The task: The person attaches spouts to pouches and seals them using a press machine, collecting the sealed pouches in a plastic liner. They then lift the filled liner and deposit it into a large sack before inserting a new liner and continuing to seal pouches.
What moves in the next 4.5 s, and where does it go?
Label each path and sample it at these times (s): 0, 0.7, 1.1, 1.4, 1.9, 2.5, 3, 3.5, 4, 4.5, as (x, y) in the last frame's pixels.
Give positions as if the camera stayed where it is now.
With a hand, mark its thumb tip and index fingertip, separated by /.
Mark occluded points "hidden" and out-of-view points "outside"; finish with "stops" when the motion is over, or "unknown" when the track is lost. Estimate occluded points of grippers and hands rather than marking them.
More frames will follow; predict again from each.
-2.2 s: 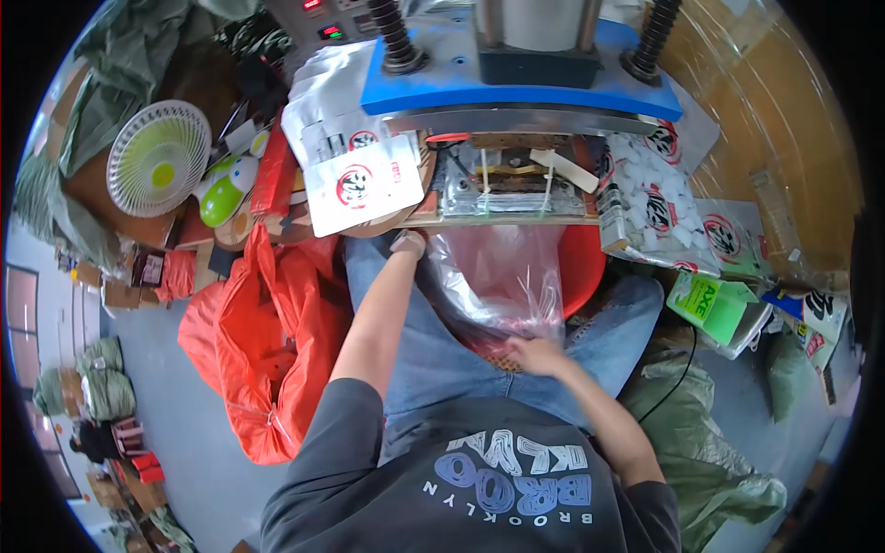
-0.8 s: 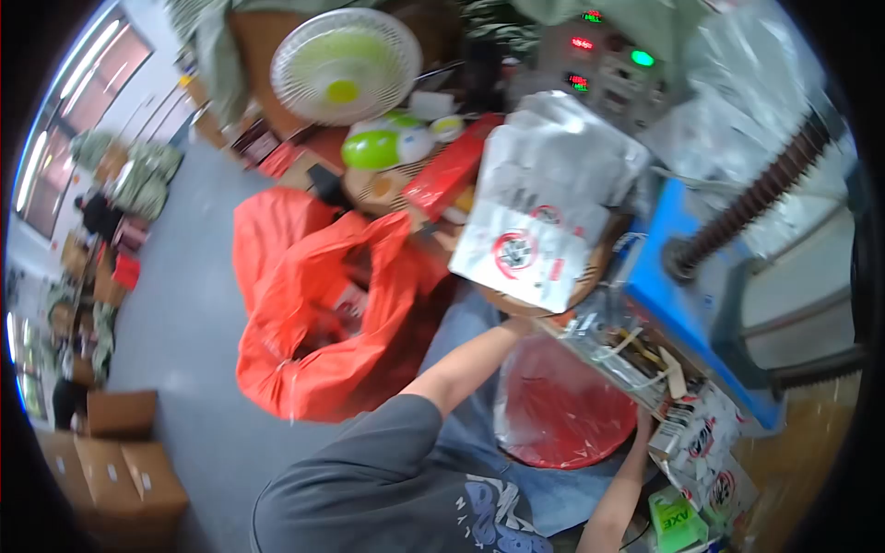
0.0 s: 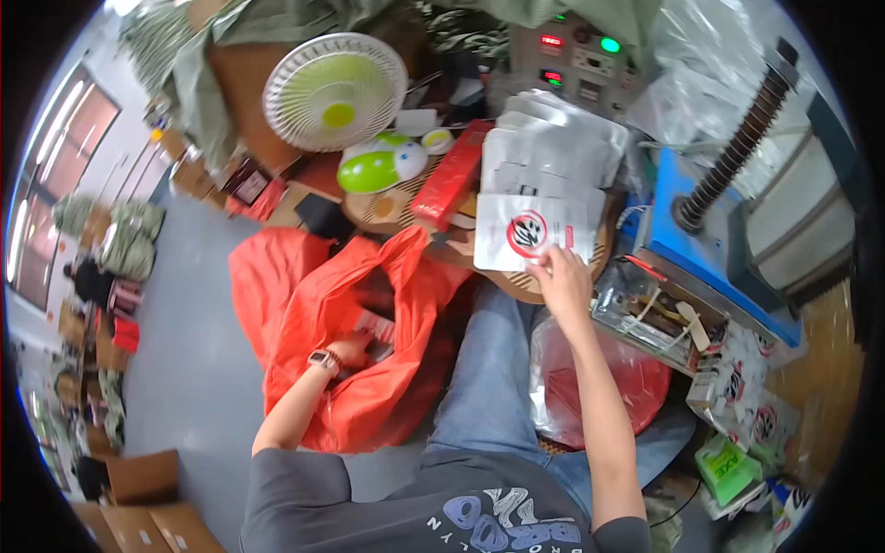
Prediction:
small stack of printed pouches: (536, 232) (544, 191) (544, 191) (544, 191) (544, 191) hidden hidden hidden hidden hidden
thick stack of printed pouches: (373, 336) (329, 301) (539, 382) (554, 408) (526, 408) (550, 178) (541, 193) stops
left hand: (370, 363)/(375, 339) (314, 334)/(311, 323) (466, 400)/(466, 303) (528, 418)/(528, 334) (544, 394)/(530, 344) (539, 159)/(499, 131) (443, 235)/(438, 238) (390, 335)/(393, 312) (395, 345)/(399, 321) (396, 344)/(399, 326)
right hand: (530, 267)/(547, 262) (447, 383)/(461, 313) (576, 430)/(593, 394) (592, 447)/(605, 410) (568, 414)/(552, 399) (747, 495)/(741, 494) (746, 483)/(742, 481) outside outside outside

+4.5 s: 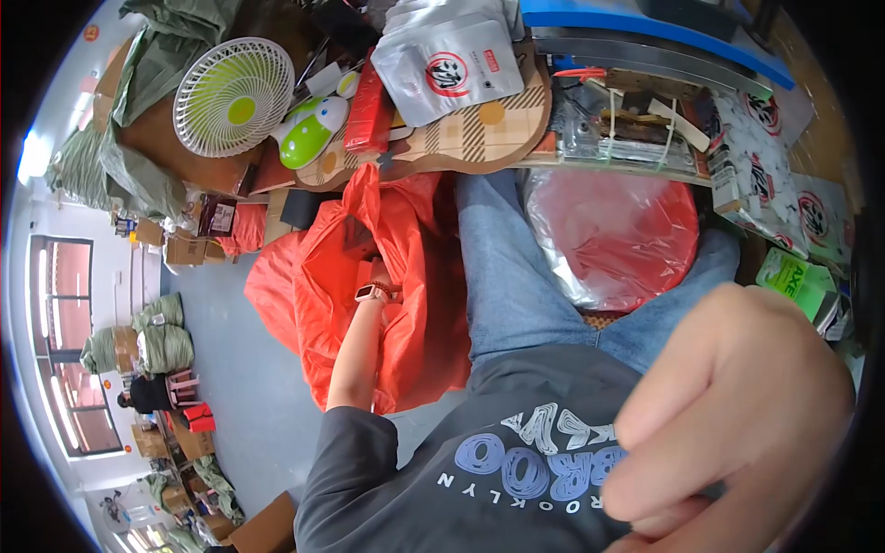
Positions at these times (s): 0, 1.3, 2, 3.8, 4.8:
thick stack of printed pouches: hidden (528, 322) (626, 303) (499, 226) (449, 81)
left hand: (408, 284)/(405, 266) (486, 372)/(514, 366) (628, 309)/(604, 254) (371, 213)/(365, 173) (460, 61)/(388, 33)
right hand: outside (584, 311)/(543, 288) (624, 308)/(631, 261) (562, 233)/(560, 183) (761, 225)/(758, 204)

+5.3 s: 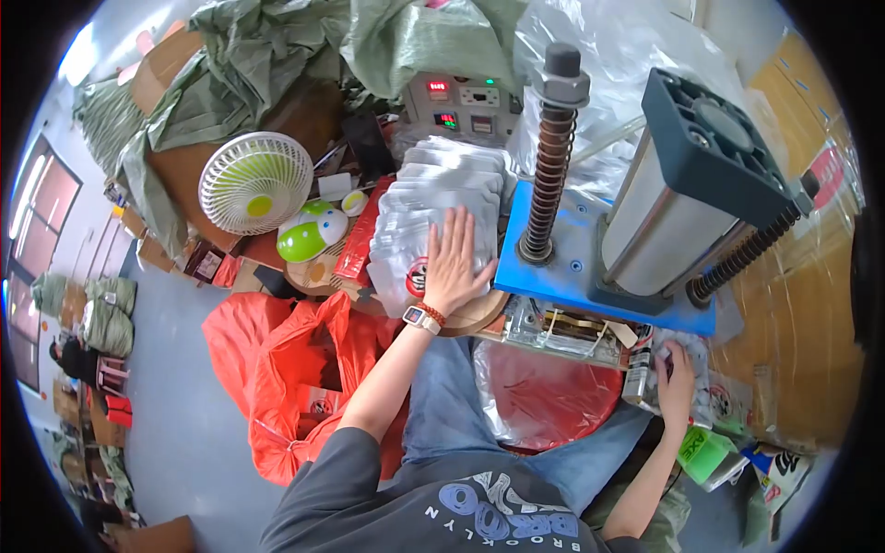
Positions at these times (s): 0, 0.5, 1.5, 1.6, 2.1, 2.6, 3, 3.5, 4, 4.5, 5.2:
silver pouch with red logo: hidden (439, 314) (562, 377) (563, 374) (548, 387) stops
white plastic spout: hidden (526, 437) (567, 318) (567, 326) (564, 364) (559, 402) stops
left hand: (493, 267)/(468, 219) (445, 337)/(452, 324) (554, 352)/(560, 359) (557, 342)/(564, 349) (468, 280)/(449, 232) (467, 284)/(453, 265) (515, 513)/(531, 536) outside unknown
right hand: (664, 359)/(670, 344) (538, 446)/(545, 429) (665, 405)/(683, 383) (665, 387)/(673, 374) (686, 405)/(685, 391) outside outside unknown

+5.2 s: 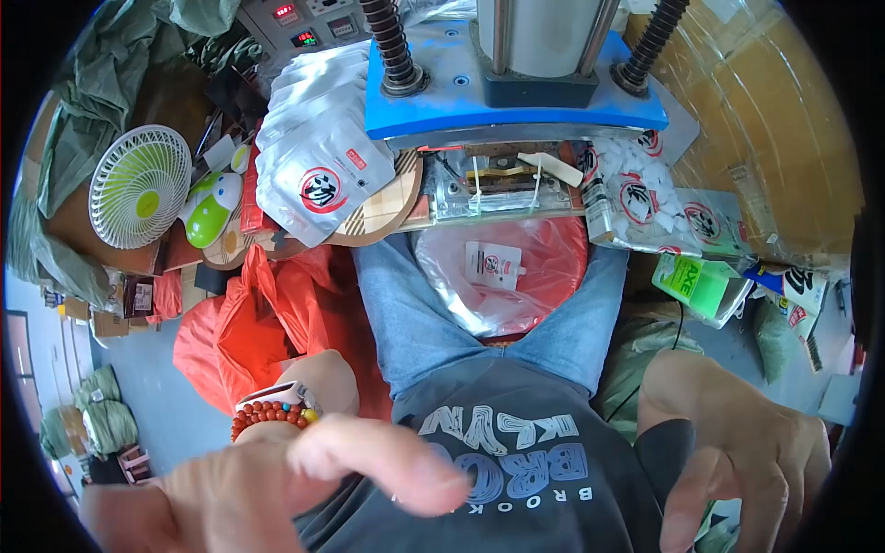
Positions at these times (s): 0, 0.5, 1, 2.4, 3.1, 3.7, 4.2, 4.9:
silver pouch with red logo: hidden hidden hidden (508, 269) (504, 248) (518, 239) (518, 221) (518, 221)
white plastic spout: hidden hidden hidden (578, 218) (596, 227) (516, 157) (520, 158) (526, 159)
white plastic spout: hidden hidden hidden hidden hidden hidden (625, 229) (547, 187)

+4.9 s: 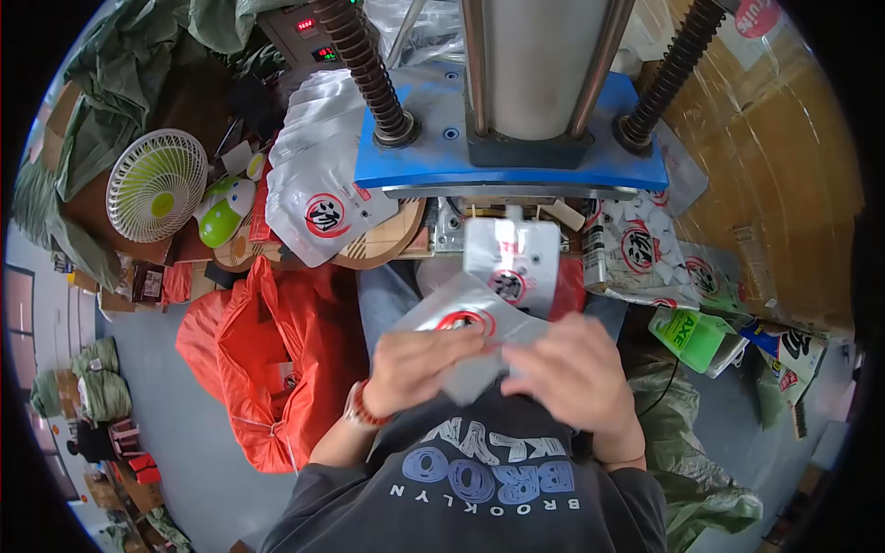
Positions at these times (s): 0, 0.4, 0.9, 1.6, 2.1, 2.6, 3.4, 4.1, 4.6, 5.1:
silver pouch with red logo: (463, 332) (501, 273) (501, 286) (501, 286) (501, 286) (501, 286) hidden hidden hidden hidden
silver pouch with red logo: hidden hidden hidden hidden hidden (368, 247) (497, 260) (497, 274) (497, 274) hidden
silver pouch with red logo: hidden hidden hidden hidden hidden hidden hidden (376, 258) (483, 318) (504, 270)
white plastic spout: (543, 233) (495, 206) hidden hidden hidden hidden hidden hidden hidden hidden
white plastic spout: hidden hidden hidden hidden hidden (561, 314) (495, 208) hidden hidden hidden
white plastic spout: hidden hidden hidden hidden hidden hidden hidden (610, 320) (525, 306) (520, 278)
left hand: (461, 352)/(477, 333) (485, 240)/(493, 249) (447, 240)/(449, 259) unknown
right hand: (510, 373)/(511, 336) (690, 442)/(713, 384) unknown

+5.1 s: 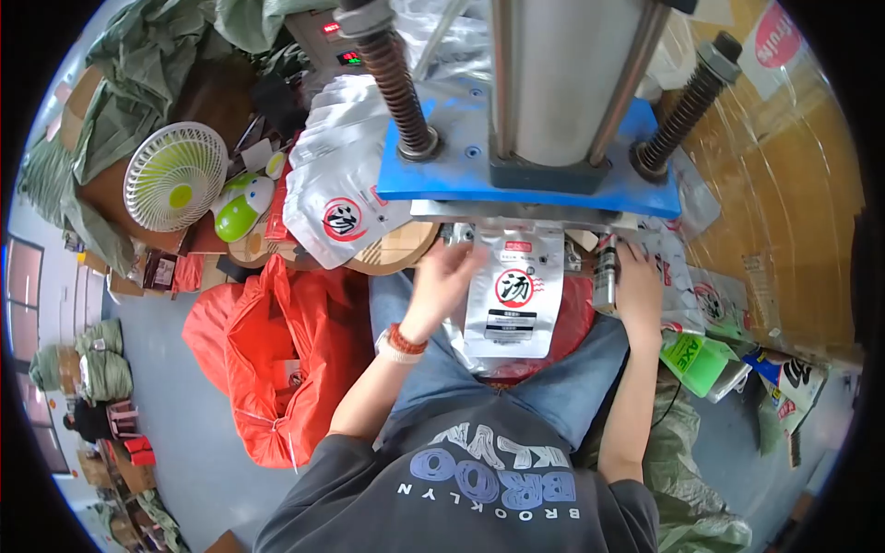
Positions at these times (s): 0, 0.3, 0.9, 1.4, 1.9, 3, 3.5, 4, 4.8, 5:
thick stack of printed pouches: (344, 214) (344, 214) (344, 214) (344, 214) (344, 214) (344, 214) (344, 214) (344, 214) (351, 208) (351, 181)
silver pouch with red logo: hidden (378, 257) (444, 316) (517, 297) (516, 289) (516, 289) hidden hidden hidden hidden
silver pouch with red logo: hidden hidden hidden hidden (369, 249) (493, 315) (504, 330) (516, 293) stops
white plastic spout: (532, 297) (530, 281) (526, 249) hidden hidden hidden hidden hidden hidden hidden
white plastic spout: hidden (656, 267) (502, 354) (518, 228) hidden hidden hidden hidden hidden hidden
white plastic spout: hidden hidden hidden hidden (638, 300) (627, 339) (548, 302) (533, 298) (508, 290) (502, 288)
left hand: (479, 254)/(469, 245) (406, 292)/(395, 253) (426, 342)/(446, 327) (508, 279)/(515, 274) (416, 286)/(387, 241) (476, 327)/(489, 311) (507, 332)/(515, 329) (497, 264)/(504, 270) (355, 205)/(324, 170) (362, 244)/(345, 223)
right hand: (625, 267)/(623, 242) (644, 276)/(654, 262) (513, 372)/(506, 354) (629, 280)/(654, 249) (626, 305)/(631, 291) (597, 346)/(613, 328) (544, 334)/(556, 294) (606, 339)/(604, 328) (508, 408)/(506, 397) (470, 451)/(456, 439)

